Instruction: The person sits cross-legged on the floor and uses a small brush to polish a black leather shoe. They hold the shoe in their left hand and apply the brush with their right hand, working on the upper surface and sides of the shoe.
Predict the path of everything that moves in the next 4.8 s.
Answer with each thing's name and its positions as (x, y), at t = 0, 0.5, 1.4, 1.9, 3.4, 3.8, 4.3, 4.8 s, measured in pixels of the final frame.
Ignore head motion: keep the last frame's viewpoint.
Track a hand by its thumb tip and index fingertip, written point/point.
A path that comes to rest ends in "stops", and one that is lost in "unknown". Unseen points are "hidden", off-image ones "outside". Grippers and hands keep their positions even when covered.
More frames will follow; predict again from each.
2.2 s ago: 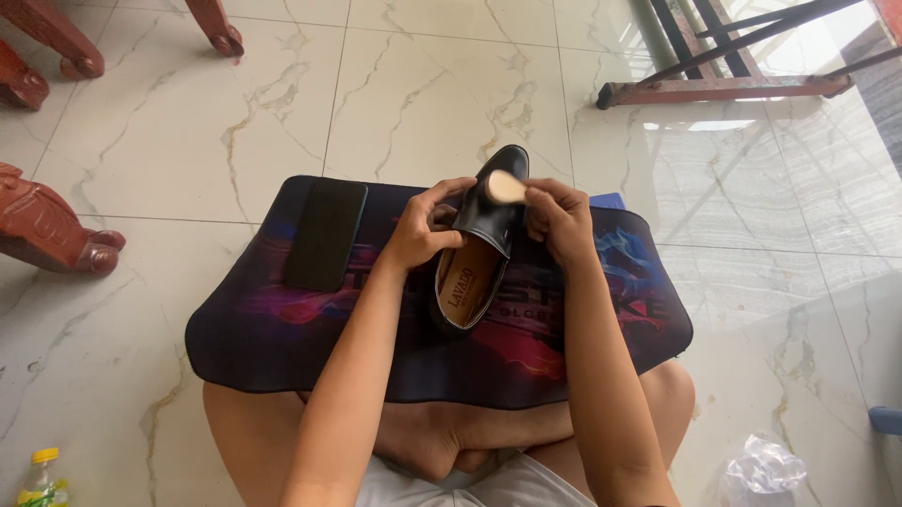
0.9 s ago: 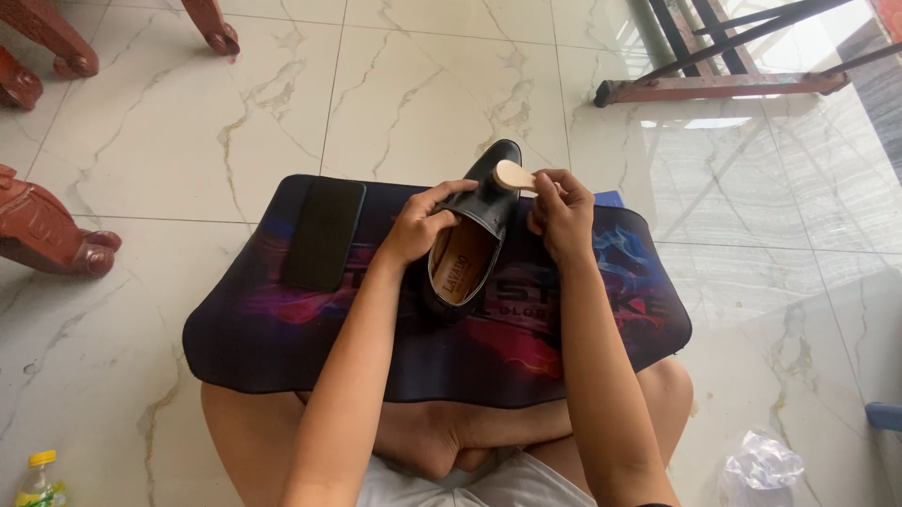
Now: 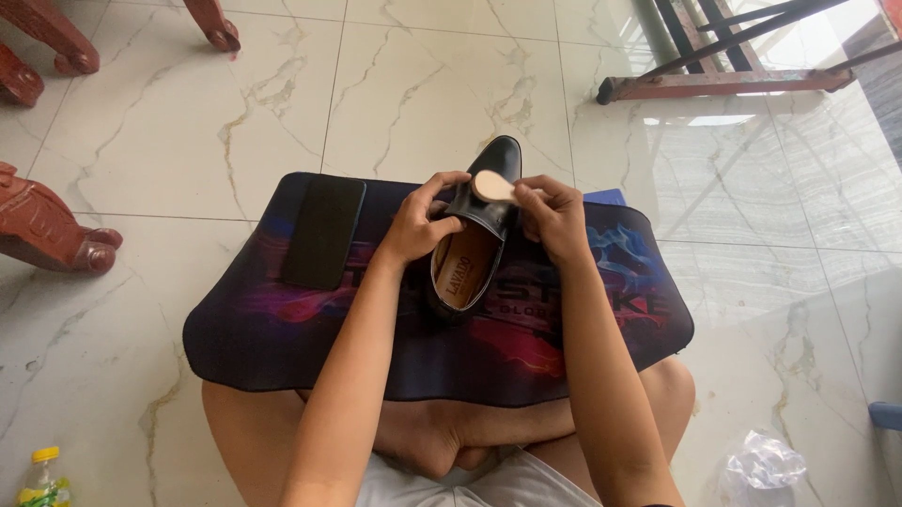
small wooden shoe brush: (498, 187) (502, 183) (511, 193) (521, 179) (513, 181) (510, 182) (520, 169) (515, 174)
left hand: (463, 227)/(471, 178) (465, 226)/(474, 174) (462, 226)/(469, 171) (464, 226)/(469, 172) (463, 228)/(470, 173) (462, 228)/(468, 173) (463, 228)/(468, 174) (457, 217)/(445, 173)
right hand: (521, 185)/(515, 189) (526, 183)/(519, 184) (534, 184)/(527, 184) (548, 175)/(538, 178) (528, 190)/(535, 186) (525, 191)/(534, 189) (534, 181)/(540, 182) (528, 185)/(531, 186)

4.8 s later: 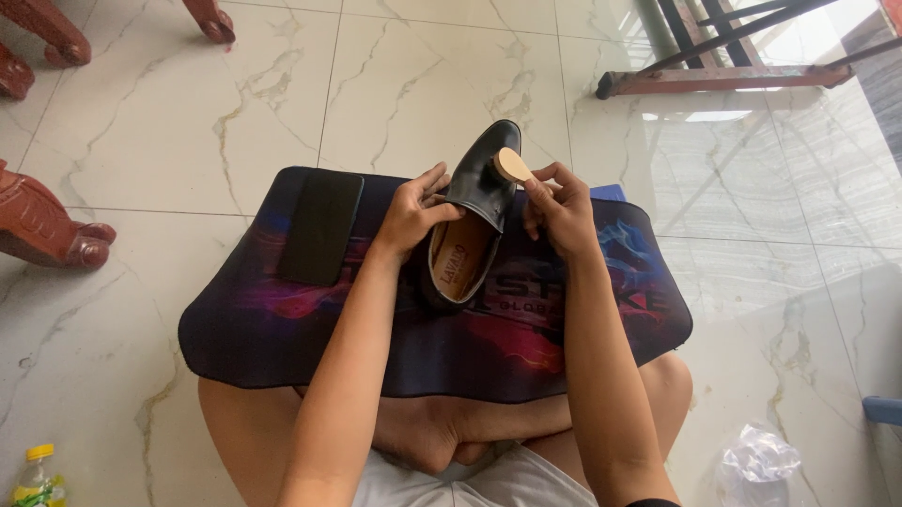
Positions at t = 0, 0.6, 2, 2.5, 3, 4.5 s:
black leather shoe: (472, 215) (464, 228) (456, 242) stops
small wooden shoe brush: (514, 168) (519, 175) (500, 211) (516, 168) (514, 176) (514, 175)
left hand: (456, 211)/(444, 166) (474, 213)/(475, 152) (485, 220)/(472, 161) stops
right hand: (528, 179)/(531, 180) (525, 193)/(523, 188) (518, 203)/(509, 231) (540, 169)/(526, 199) (536, 174)/(534, 206) (535, 171)/(533, 203)

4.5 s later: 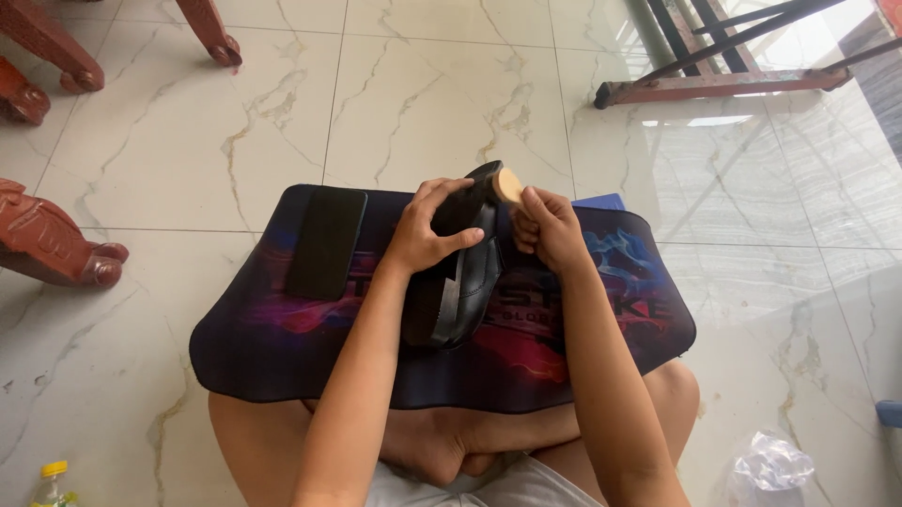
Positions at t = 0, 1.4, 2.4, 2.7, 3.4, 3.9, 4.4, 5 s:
small wooden shoe brush: (510, 189) (501, 204) (501, 201) (503, 196) (506, 190) (507, 195) (510, 197) (504, 208)
right hand: (531, 184)/(530, 215) (518, 198)/(523, 228) (518, 194)/(526, 226) (522, 192)/(528, 224) (526, 189)/(528, 220) (527, 190)/(523, 217) (529, 193)/(532, 225) (521, 202)/(522, 231)

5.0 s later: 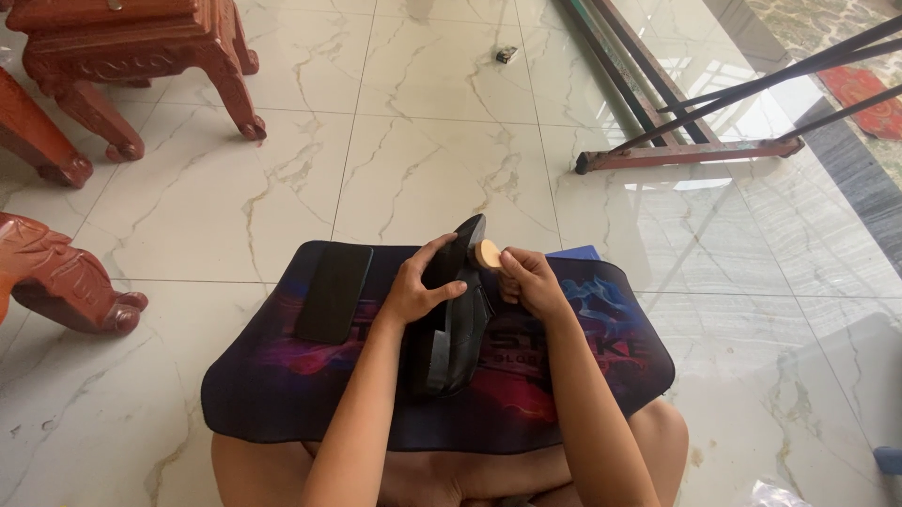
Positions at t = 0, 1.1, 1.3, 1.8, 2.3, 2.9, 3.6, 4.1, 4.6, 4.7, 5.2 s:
small wooden shoe brush: (490, 255) (490, 262) (493, 249) (494, 241) (496, 239) (485, 260) (487, 259) (482, 277) stops
left hand: (468, 288)/(457, 234) (468, 290)/(457, 235) (465, 288)/(457, 236) (463, 286)/(456, 234) (463, 287)/(456, 235) (461, 288)/(453, 236) (462, 288)/(454, 235) (463, 287)/(455, 235) (450, 268)/(449, 228) stops
right hand: (505, 249)/(507, 275) (504, 253)/(502, 273) (511, 244)/(508, 267) (512, 238)/(513, 264) (513, 237)/(513, 264) (498, 252)/(507, 278) (501, 250)/(505, 276) (494, 264)/(496, 280) stops

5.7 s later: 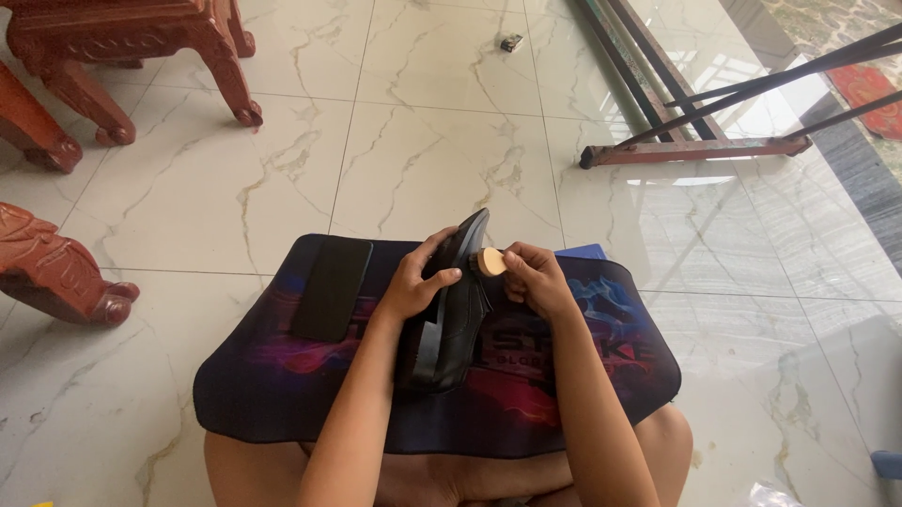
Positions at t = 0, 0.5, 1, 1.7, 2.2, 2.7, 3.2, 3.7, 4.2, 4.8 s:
black leather shoe: (445, 304) (447, 303) (448, 283) stops
small wooden shoe brush: (493, 262) (490, 262) (480, 260) (476, 294) (476, 289) (479, 273) (476, 288) (476, 288) (478, 272) (482, 258)
left hand: (461, 272)/(457, 229) (464, 274)/(456, 229) (454, 254)/(425, 215) stops
right hand: (508, 254)/(502, 268) (506, 252)/(501, 268) (498, 254)/(496, 271) (488, 280)/(494, 296) (490, 275)/(494, 292) (496, 259)/(500, 285) (488, 270)/(496, 291) (489, 269)/(493, 287) (499, 258)/(493, 271) (506, 248)/(497, 248)

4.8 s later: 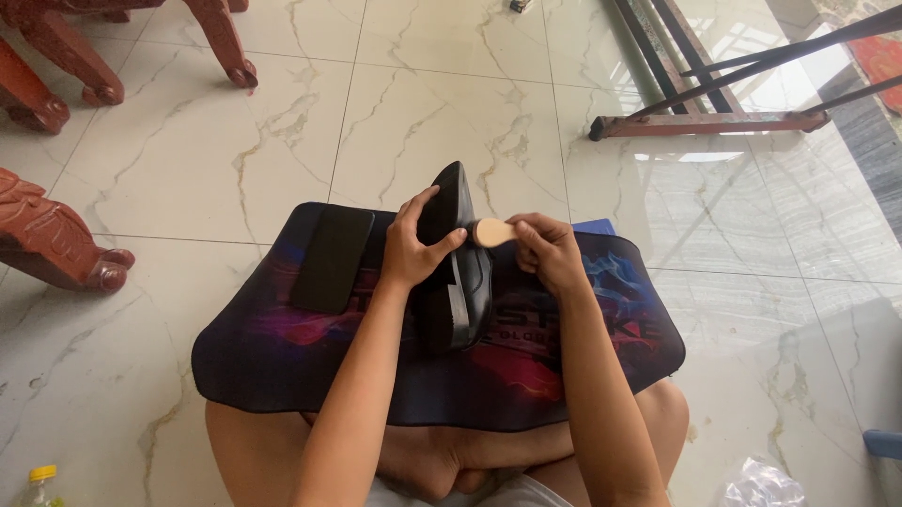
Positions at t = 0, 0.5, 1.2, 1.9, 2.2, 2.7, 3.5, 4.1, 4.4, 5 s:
small wooden shoe brush: (495, 232) (491, 236) (490, 252) (501, 228) (503, 231) (505, 240) (496, 226) (488, 239) (490, 233) (506, 208)
left hand: (467, 233)/(438, 185) (465, 232)/(437, 184) (470, 232)/(441, 183) (471, 235)/(445, 185) (471, 237)/(445, 186) (463, 243)/(453, 191) (460, 227)/(471, 203) (445, 199)/(449, 202) (447, 203)/(452, 202) (453, 204)/(460, 201)
right hand: (521, 223)/(511, 222) (514, 225)/(504, 226) (508, 236)/(503, 240) (524, 221)/(511, 226) (526, 219)/(513, 226) (524, 233)/(514, 250) (518, 223)/(514, 247) (507, 232)/(510, 255) (512, 227)/(509, 249) (528, 209)/(521, 233)

